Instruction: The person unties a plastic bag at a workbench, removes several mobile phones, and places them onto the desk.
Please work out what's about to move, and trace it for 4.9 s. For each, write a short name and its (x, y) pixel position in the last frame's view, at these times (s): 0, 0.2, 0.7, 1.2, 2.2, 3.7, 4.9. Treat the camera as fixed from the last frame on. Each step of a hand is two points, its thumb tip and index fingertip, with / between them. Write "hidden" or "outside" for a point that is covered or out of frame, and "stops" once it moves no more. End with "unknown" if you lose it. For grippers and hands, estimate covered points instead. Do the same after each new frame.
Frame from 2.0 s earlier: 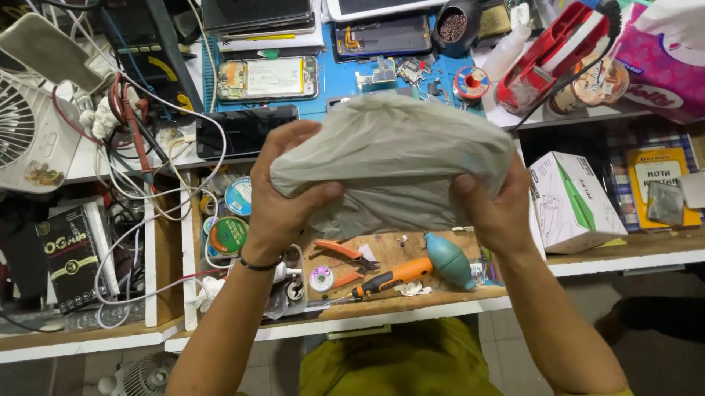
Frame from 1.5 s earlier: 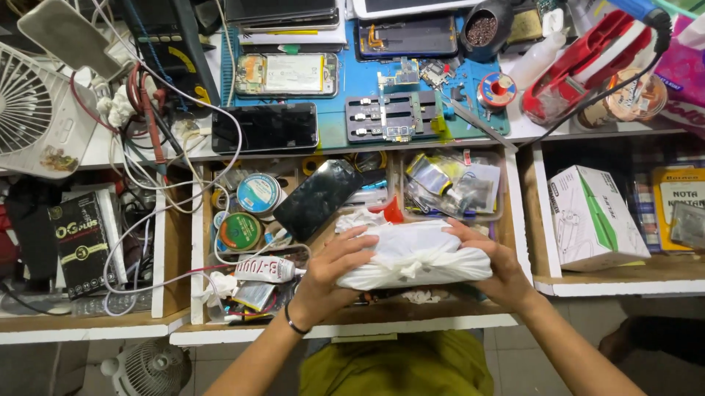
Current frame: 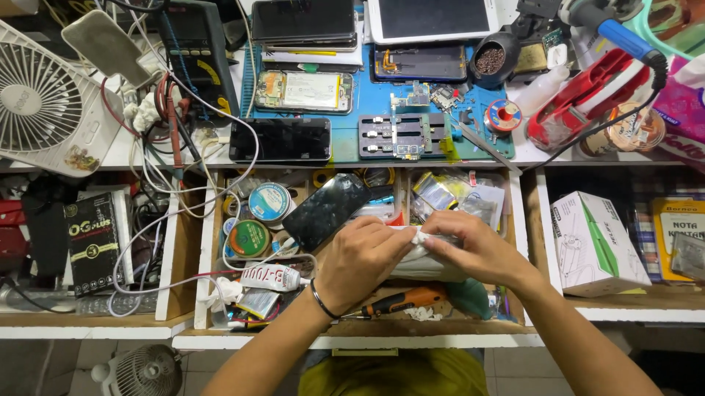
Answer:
white knotted plastic bag with contents: (419, 255) (418, 255) (417, 256) (421, 254) (414, 254) (410, 252) (403, 247)
left hand: (412, 242)/(416, 234) (414, 244)/(416, 235) (408, 246)/(401, 246) (410, 249)/(401, 251) (414, 252)/(414, 234) (402, 240)/(400, 240) (396, 242)/(398, 242)
right hand: (423, 240)/(419, 250) (422, 240)/(417, 249) (420, 243)/(422, 244) (423, 244)/(419, 244) (423, 240)/(418, 244) (424, 245)/(418, 226) (416, 250)/(412, 243)

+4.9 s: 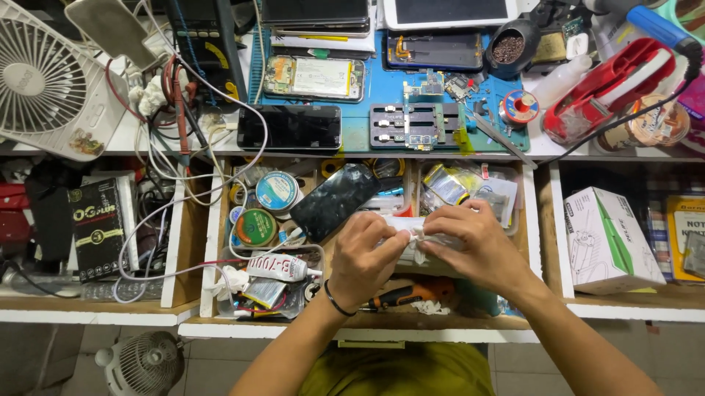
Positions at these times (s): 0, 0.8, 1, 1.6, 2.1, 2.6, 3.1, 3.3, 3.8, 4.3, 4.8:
white knotted plastic bag with contents: (412, 242) (394, 249) (420, 243) (420, 243) (420, 243) (420, 243) (416, 241) (405, 239) stops
metal tweezers: (502, 140) (502, 140) (502, 140) (508, 145) (484, 132) (522, 161) (302, 201) (354, 219) (382, 231) stops
left hand: (405, 237)/(407, 236) (226, 258)/(228, 294) (265, 298)/(257, 311) (323, 325)/(322, 351) (334, 308)/(331, 339) (437, 265)/(454, 239) (302, 216)/(327, 197) (346, 236)/(345, 230) (372, 238)/(366, 234) (377, 228)/(369, 226) (379, 225)/(372, 222)
right hand: (425, 246)/(421, 238) (422, 243)/(417, 234) (457, 228)/(450, 202) (547, 172)/(545, 193) (493, 145)/(506, 144) (518, 190)/(531, 183) (448, 217)/(449, 203) (427, 236)/(429, 217) (428, 231)/(424, 224) (426, 228)/(422, 227) (430, 223)/(421, 225)

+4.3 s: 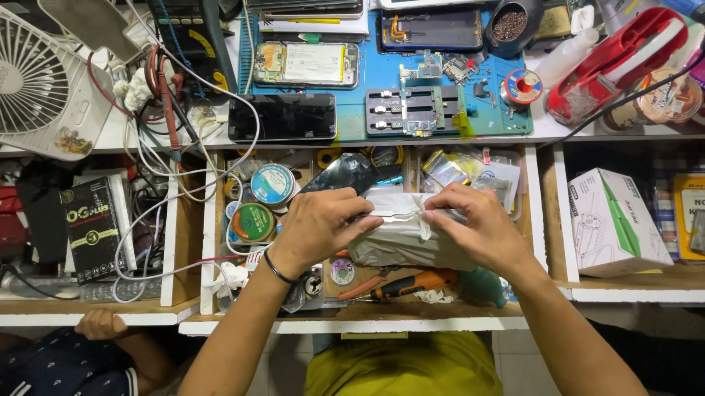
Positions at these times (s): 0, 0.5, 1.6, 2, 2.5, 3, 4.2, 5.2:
white knotted plastic bag with contents: (410, 232) (411, 232) (429, 238) (429, 238) (429, 238) (429, 238) (426, 251) (405, 239)
metal tweezers: (388, 215) (383, 216) (477, 109) (522, 124) (493, 111) (495, 100) stops
teal rubber air blower: (481, 286) (481, 286) (481, 286) (481, 286) (481, 286) (481, 286) (481, 286) (464, 285)
left hand: (377, 218)/(369, 216) (379, 215)/(372, 212) (461, 141)/(474, 122) (503, 164)/(500, 101) (314, 224)/(325, 206) (340, 235)/(353, 224) (376, 280)/(375, 256) (372, 274)/(356, 250)
right hand: (428, 216)/(424, 215) (431, 211)/(422, 213) (466, 194)/(456, 176) (524, 158)/(508, 159) (495, 134)/(511, 148) (496, 122)/(509, 144) (464, 280)/(454, 246) (453, 297)/(438, 275)

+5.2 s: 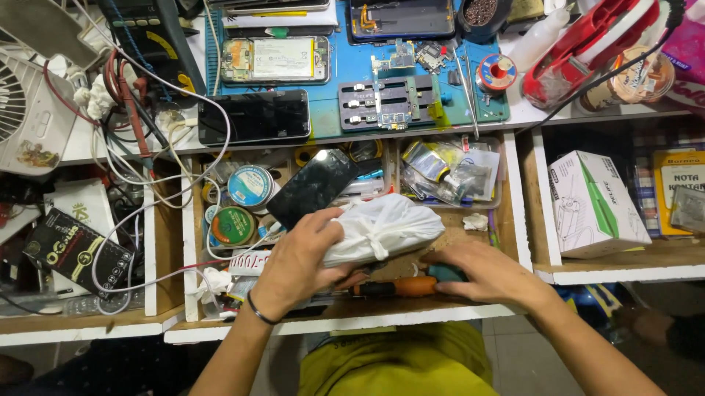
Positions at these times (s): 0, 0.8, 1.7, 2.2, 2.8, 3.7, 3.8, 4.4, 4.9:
white knotted plastic bag with contents: (380, 231) (428, 230) (419, 227) (424, 229) (414, 227) stops
orange-handled cutting pliers: hidden hidden hidden (344, 269) (406, 224) (340, 264) stops
gold-handled craft knife: hidden (314, 244) (314, 244) (314, 244) (314, 244) (314, 244) (338, 235) (310, 243) hidden
left hand: (352, 267)/(333, 245) (404, 251)/(396, 226) (352, 267)/(346, 256) (342, 277)/(332, 271) (389, 231)/(408, 223) (338, 240)/(334, 238) (341, 237)/(337, 235) (332, 245)/(331, 233) (301, 238)/(308, 228)
right hand: (435, 285)/(421, 264) (472, 276)/(468, 270) (459, 240)/(459, 225) (451, 246)/(452, 226) (415, 239)/(410, 234) (452, 232)/(447, 224) (451, 229)/(447, 220) (433, 238)/(434, 229) (440, 239)/(440, 228)

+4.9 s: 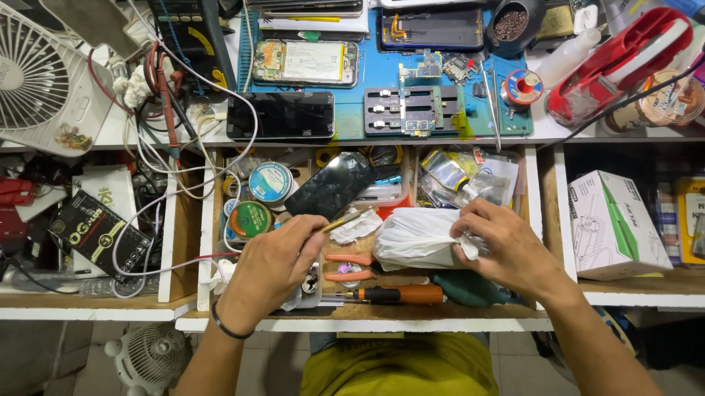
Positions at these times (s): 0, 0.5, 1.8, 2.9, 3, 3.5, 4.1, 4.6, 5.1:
gold-handled craft knife: (339, 222) (416, 263) (434, 256) (445, 248) (448, 249) (446, 260) (450, 249) stops
left hand: (321, 237)/(328, 228) (408, 275)/(410, 267) (424, 268)/(433, 257) (434, 260)/(432, 260) (436, 263)/(435, 260) (425, 277)/(428, 273) (434, 265)/(430, 263) (442, 261)/(442, 257) (441, 264)/(444, 258)
right hand: (456, 249)/(457, 238) (462, 247)/(462, 234) (467, 243)/(470, 237) (482, 235)/(472, 233) (480, 234)/(473, 234) (498, 239)/(479, 234) (474, 237)/(477, 238) (476, 239)/(480, 236) (481, 236)/(474, 234)

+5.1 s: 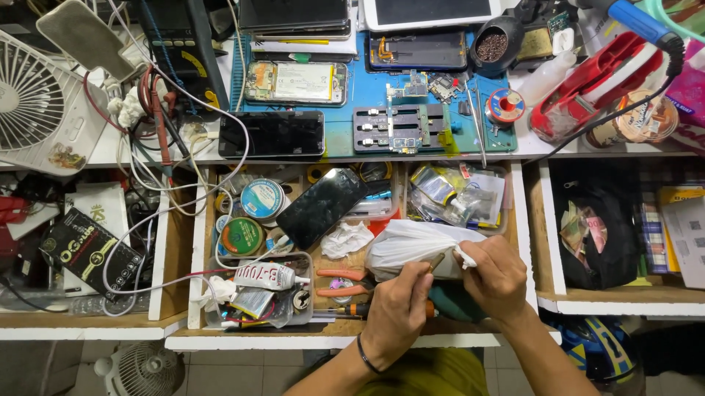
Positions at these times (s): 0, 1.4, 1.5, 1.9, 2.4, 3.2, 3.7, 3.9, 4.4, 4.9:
gold-handled craft knife: (434, 263) (439, 268) (466, 277) (415, 266) (419, 277) (415, 277) (429, 270) (432, 268) (412, 289) (416, 322)
left hand: (428, 277)/(431, 271) (431, 282)/(434, 270) (457, 298)/(462, 285) (401, 278)/(408, 275) (410, 290)/(408, 288) (405, 288)/(403, 289) (420, 283)/(423, 277) (424, 279)/(429, 270) (417, 299)/(394, 294) (408, 287)/(393, 298)
right hand: (468, 249)/(461, 247) (456, 255)/(459, 249) (457, 260)/(460, 257) (447, 263)/(457, 263) (452, 266)/(457, 265) (457, 258)/(458, 261) (450, 260)/(457, 262) (461, 261)/(457, 258) (463, 262)/(472, 259) (462, 267)/(438, 266)

